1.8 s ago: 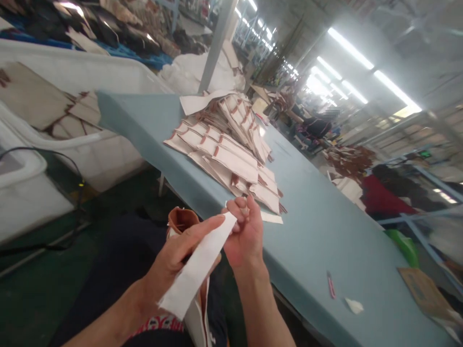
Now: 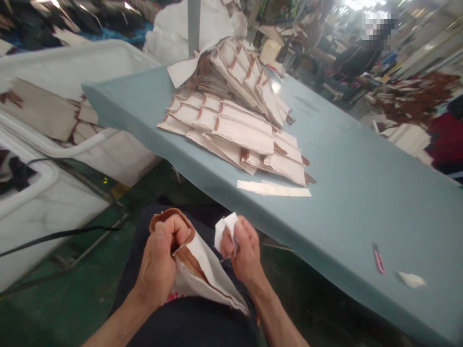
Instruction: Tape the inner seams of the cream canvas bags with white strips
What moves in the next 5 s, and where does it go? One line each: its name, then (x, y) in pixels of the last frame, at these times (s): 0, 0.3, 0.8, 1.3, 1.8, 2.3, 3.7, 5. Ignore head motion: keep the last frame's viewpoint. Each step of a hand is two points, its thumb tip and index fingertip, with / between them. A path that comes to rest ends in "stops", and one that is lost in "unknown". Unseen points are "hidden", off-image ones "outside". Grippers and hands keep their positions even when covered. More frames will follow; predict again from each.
cream canvas bag with brown lining: (197, 265) (177, 279) (180, 269) (172, 262) (173, 264) (186, 258) (169, 268) (174, 270)
white fabric strip: (225, 229) (197, 259) (205, 245) (182, 271) (189, 258) (204, 252) (189, 254) (199, 271)
left hand: (166, 216)/(176, 250) (159, 240)/(161, 275) (172, 261)/(171, 276) (183, 271)/(194, 273) (187, 260)/(185, 277) (192, 243)/(201, 257) (172, 250)/(181, 264) (185, 240)/(180, 257)
right hand: (235, 219)/(229, 238) (199, 246)/(199, 266) (206, 244)/(208, 260) (179, 266)/(189, 283) (190, 257)/(202, 275) (199, 248)/(211, 261) (180, 242)/(193, 256) (182, 264)/(201, 271)

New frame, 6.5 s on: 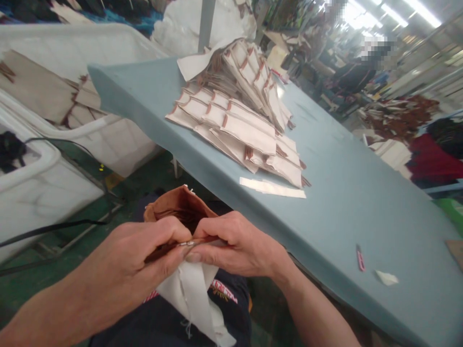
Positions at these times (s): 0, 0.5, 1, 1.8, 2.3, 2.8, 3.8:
cream canvas bag with brown lining: (182, 253) (196, 250) (201, 254) (195, 257) (183, 260) (195, 258) (193, 257)
white fabric strip: (198, 302) (207, 292) (211, 293) (206, 302) (196, 311) (202, 309) (195, 303)
left hand: (192, 235)/(188, 246) (194, 239)/(194, 250) (181, 251)/(210, 250) (193, 254)/(177, 274) (179, 261)/(144, 290) (186, 257)/(171, 286) (189, 249)/(173, 272)
right hand: (177, 249)/(207, 258) (207, 248)/(209, 251) (209, 256)/(213, 255) (214, 257)/(209, 264) (203, 267)/(199, 276) (209, 262)/(205, 273) (205, 254)/(199, 267)

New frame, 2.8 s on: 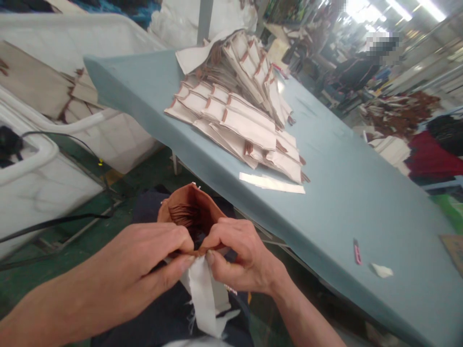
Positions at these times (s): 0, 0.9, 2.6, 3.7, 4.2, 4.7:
cream canvas bag with brown lining: (195, 249) (194, 249) (189, 252) (182, 229) (180, 217) (140, 225)
white fabric strip: (203, 297) (196, 292) (227, 302) hidden (182, 261) (153, 249)
left hand: (186, 248)/(171, 276) (190, 241)/(173, 263) (193, 302)/(198, 343) (203, 210)/(201, 217) (190, 212)/(196, 205) (88, 218)/(129, 218)
right hand: (209, 253)/(206, 263) (205, 245)/(199, 258) (201, 216)/(194, 210) (193, 225)/(188, 219) (192, 209)/(184, 206) (164, 187)/(155, 188)

